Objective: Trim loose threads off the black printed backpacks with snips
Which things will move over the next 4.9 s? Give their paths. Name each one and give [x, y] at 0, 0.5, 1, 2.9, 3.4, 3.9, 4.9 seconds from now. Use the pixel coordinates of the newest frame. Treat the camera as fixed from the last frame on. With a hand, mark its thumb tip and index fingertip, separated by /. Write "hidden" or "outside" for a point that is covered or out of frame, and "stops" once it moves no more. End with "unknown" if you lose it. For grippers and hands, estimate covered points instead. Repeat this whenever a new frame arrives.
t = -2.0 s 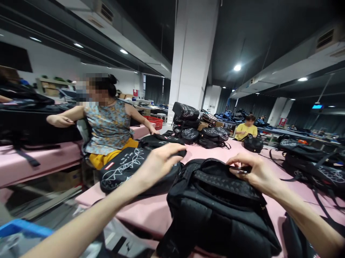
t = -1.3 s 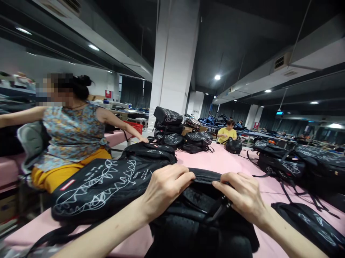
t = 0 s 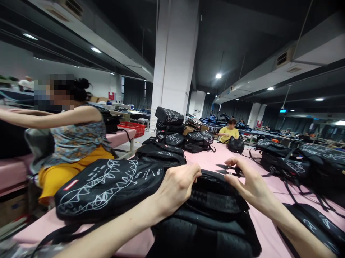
black printed backpack: [208, 219] [204, 220] [204, 220] [170, 220] [165, 216] [185, 218] [200, 221]
small black thread snips: [234, 171] [225, 174] [226, 174] hidden hidden [213, 174] [222, 175]
left hand: [196, 172]/[196, 181] [193, 173]/[200, 180] [194, 173]/[199, 179] [187, 180]/[190, 181] [189, 183]/[190, 178] [188, 176]/[189, 181] [188, 174]/[189, 183]
right hand: [225, 174]/[225, 164] [220, 175]/[220, 174] [219, 174]/[220, 173] unknown

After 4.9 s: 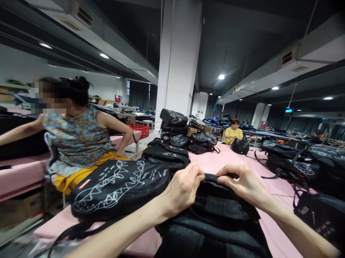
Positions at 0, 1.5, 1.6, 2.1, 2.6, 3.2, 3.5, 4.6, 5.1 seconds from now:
small black thread snips: [232, 176] [234, 178] [234, 178] [237, 178] [234, 179] [237, 186] [235, 184] hidden [238, 190]
left hand: [199, 175]/[201, 184] [199, 172]/[200, 180] [199, 172]/[200, 180] [200, 172]/[200, 180] [199, 173]/[200, 181] [188, 161]/[190, 169] [204, 189]/[209, 189] [202, 185]/[203, 182] [209, 166]/[204, 177]
right hand: [218, 178]/[216, 181] [222, 181]/[220, 181] [221, 181]/[219, 181] [222, 181]/[220, 182] [220, 183]/[218, 182] [220, 189]/[224, 190] [219, 186]/[222, 190] [220, 180]/[218, 182] [226, 194]/[222, 178]

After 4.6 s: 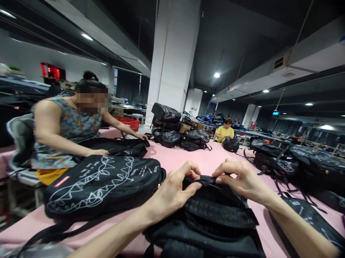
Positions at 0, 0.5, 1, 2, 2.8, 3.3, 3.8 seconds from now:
black printed backpack: [208, 222] [203, 214] [204, 200] [202, 193] [201, 194] [201, 197] [201, 200]
small black thread snips: hidden [232, 185] [225, 154] [229, 181] [229, 182] [219, 186] [204, 187]
left hand: [197, 182]/[198, 179] [204, 162]/[198, 173] [220, 189]/[206, 191] [187, 176]/[186, 175] [192, 183]/[191, 181] [192, 184]/[192, 186] [193, 185]/[193, 189]
right hand: [215, 176]/[212, 178] [220, 190]/[216, 174] [217, 158]/[215, 159] [221, 179]/[229, 186] [222, 182]/[230, 190] [221, 188]/[223, 181] [208, 189]/[207, 185]

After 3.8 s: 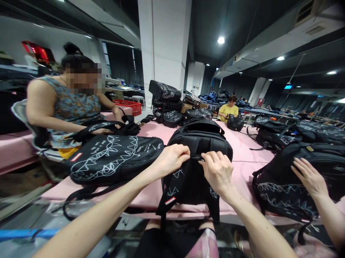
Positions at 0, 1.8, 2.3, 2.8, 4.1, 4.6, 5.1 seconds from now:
black printed backpack: [195, 168] [193, 163] [198, 163] [190, 210] [184, 219] [191, 195] [196, 194]
small black thread snips: [198, 158] [217, 164] [235, 168] [233, 148] hidden [223, 174] [232, 181]
left hand: [188, 156]/[188, 159] [180, 159]/[181, 160] [185, 157]/[185, 169] [193, 142]/[198, 146] [176, 182]/[175, 183] [195, 152]/[196, 151] [217, 163]/[210, 164]
right hand: [202, 159]/[202, 156] [211, 160]/[212, 157] [226, 166]/[224, 162] [217, 151]/[215, 155] [201, 208]/[203, 212] [219, 172]/[217, 173] [228, 182]/[221, 185]

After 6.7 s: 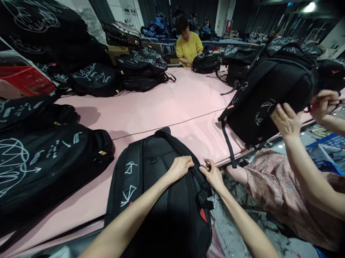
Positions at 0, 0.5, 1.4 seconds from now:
black printed backpack: [159, 197] [159, 199] [159, 206]
small black thread snips: [207, 165] [200, 170] hidden
left hand: [191, 165]/[190, 171] [192, 167]/[191, 171] [155, 189]/[155, 176]

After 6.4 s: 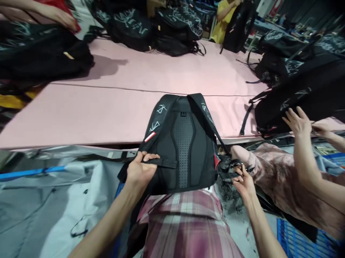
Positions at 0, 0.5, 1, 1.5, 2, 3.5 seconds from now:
black printed backpack: [181, 145] [178, 143] [181, 141] [190, 143] [190, 141] [192, 142]
small black thread snips: [240, 170] [236, 184] [216, 188] [173, 198] [202, 192] [239, 172]
right hand: [241, 164]/[240, 168] [232, 183]/[231, 177] [215, 187]/[211, 185] [173, 197]/[170, 197] [195, 187]/[194, 191] [231, 168]/[229, 166]

